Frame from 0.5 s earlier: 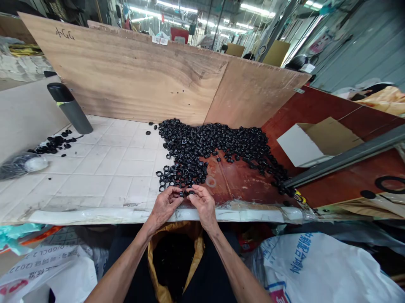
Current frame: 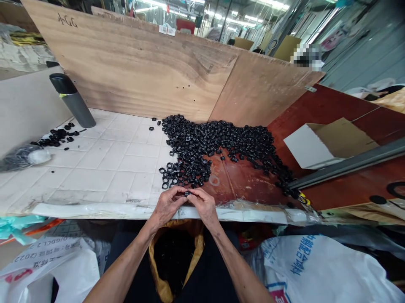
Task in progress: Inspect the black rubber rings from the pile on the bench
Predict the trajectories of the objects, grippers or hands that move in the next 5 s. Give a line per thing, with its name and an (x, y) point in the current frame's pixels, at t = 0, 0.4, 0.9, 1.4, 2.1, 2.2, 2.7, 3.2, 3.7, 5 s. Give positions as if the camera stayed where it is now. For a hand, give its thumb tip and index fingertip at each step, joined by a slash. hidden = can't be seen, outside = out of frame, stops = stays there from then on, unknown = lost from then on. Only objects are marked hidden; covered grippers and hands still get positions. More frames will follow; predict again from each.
small stack of black rubber rings: (187, 194) (186, 194) (186, 193) (184, 196) (186, 199) (186, 202) (183, 214) hidden hidden hidden
left hand: (188, 197)/(188, 192) (187, 197)/(188, 192) (187, 197)/(188, 192) (186, 197)/(188, 194) (187, 202)/(188, 198) (187, 205)/(188, 201) (185, 219)/(184, 212) (186, 230)/(185, 229) (189, 193)/(190, 188) (189, 195)/(189, 190)
right hand: (188, 195)/(187, 192) (190, 193)/(186, 192) (189, 195)/(191, 184) (189, 193)/(191, 206) (192, 197)/(189, 199) (190, 203)/(188, 201) (187, 217)/(185, 214) (194, 214)/(195, 216) (195, 190)/(194, 186) (190, 191)/(189, 196)

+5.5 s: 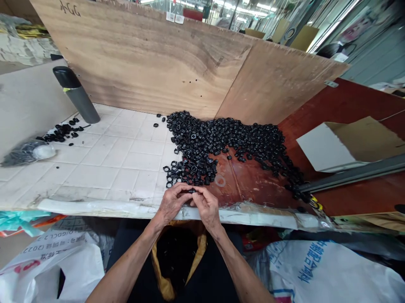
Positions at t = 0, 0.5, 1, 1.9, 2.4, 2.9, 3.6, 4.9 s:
small stack of black rubber rings: (192, 191) (193, 192) (194, 209) hidden hidden hidden hidden hidden
left hand: (192, 194)/(194, 189) (192, 194)/(193, 189) (194, 211)/(196, 206) (187, 207)/(186, 203) (186, 191)/(188, 191) (187, 190)/(187, 183) (189, 193)/(191, 187) (189, 194)/(191, 188)
right hand: (194, 192)/(191, 191) (197, 195)/(194, 194) (202, 199)/(197, 208) (200, 202)/(197, 201) (199, 190)/(191, 182) (191, 191)/(190, 187) (193, 190)/(192, 189) (193, 191)/(192, 190)

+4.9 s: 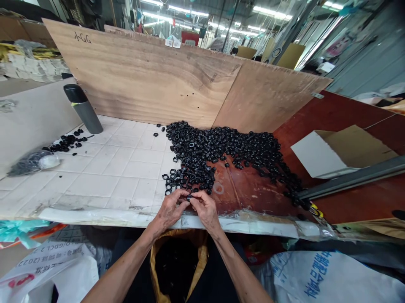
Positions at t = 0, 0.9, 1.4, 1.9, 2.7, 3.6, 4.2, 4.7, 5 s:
small stack of black rubber rings: (189, 197) (188, 196) (187, 197) (187, 197) (185, 222) (185, 247) (183, 254) (178, 245) (180, 255)
left hand: (188, 202)/(190, 196) (187, 201)/(188, 195) (187, 201)/(189, 196) (186, 200)/(187, 193) (185, 227)/(185, 221) (177, 252)/(188, 244) (177, 257)/(186, 249) (178, 249)/(181, 245) (175, 261)/(184, 254)
right hand: (191, 198)/(190, 198) (191, 197)/(191, 194) (192, 196)/(189, 202) (194, 197)/(191, 206) (188, 228)/(186, 224) (185, 237)/(188, 249) (183, 241)/(187, 253) (181, 244)/(182, 250) (183, 245)/(183, 255)

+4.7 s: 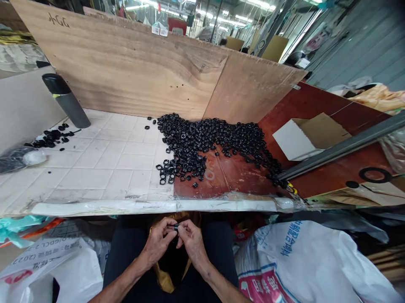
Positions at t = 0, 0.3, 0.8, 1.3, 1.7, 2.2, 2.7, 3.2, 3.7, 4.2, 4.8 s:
small stack of black rubber rings: (175, 227) (177, 236) hidden hidden hidden hidden hidden hidden hidden hidden hidden
small stack of black rubber rings: hidden hidden hidden (178, 181) (178, 183) (178, 184) (179, 184) (177, 183) (177, 190) (175, 208) (176, 217)
left hand: (175, 230)/(177, 226) (173, 241)/(180, 234) (170, 184)/(171, 178) (175, 185)/(176, 180) (177, 186)/(179, 180) (178, 187)/(181, 182) (178, 187)/(180, 182) (175, 186)/(178, 181) (177, 193)/(180, 189) (175, 213)/(179, 207) (175, 221)/(177, 217)
right hand: (177, 225)/(178, 231) (179, 226)/(179, 235) (192, 186)/(189, 185) (186, 181)/(186, 176) (180, 184)/(179, 180) (181, 181)/(180, 189) (182, 184)/(179, 183) (184, 185)/(181, 192) (181, 189)/(180, 193) (178, 209)/(177, 209) (179, 219)/(177, 220)

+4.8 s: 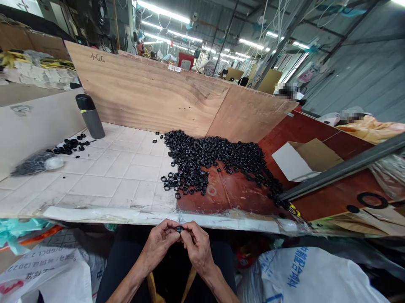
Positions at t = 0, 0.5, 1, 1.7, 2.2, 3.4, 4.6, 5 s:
small stack of black rubber rings: (179, 229) (183, 248) hidden hidden hidden hidden hidden hidden
left hand: (179, 233)/(180, 229) (176, 259)/(188, 254) (177, 207)/(176, 202) (182, 200)/(185, 194) (186, 202)/(184, 197) (183, 200)/(184, 195) (184, 196)/(186, 193) (184, 196)/(188, 192)
right hand: (182, 231)/(180, 233) (181, 244)/(184, 251) (207, 198)/(207, 194) (191, 196)/(192, 193) (188, 200)/(186, 197) (188, 200)/(187, 202) (193, 195)/(189, 190) (190, 195)/(187, 191)

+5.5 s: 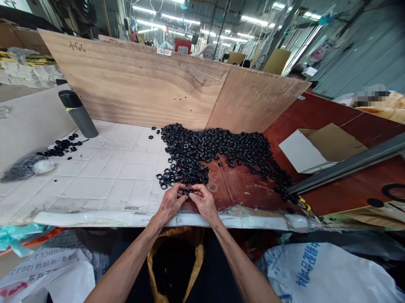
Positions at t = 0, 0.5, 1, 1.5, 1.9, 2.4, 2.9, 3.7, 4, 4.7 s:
right hand: (191, 194)/(190, 188) (191, 194)/(190, 189) (191, 193)/(190, 190) (192, 192)/(190, 198) (193, 192)/(192, 203) (189, 195)/(189, 194) (196, 192)/(194, 185) (191, 192)/(191, 191) (192, 192)/(189, 189) (192, 191)/(192, 186)

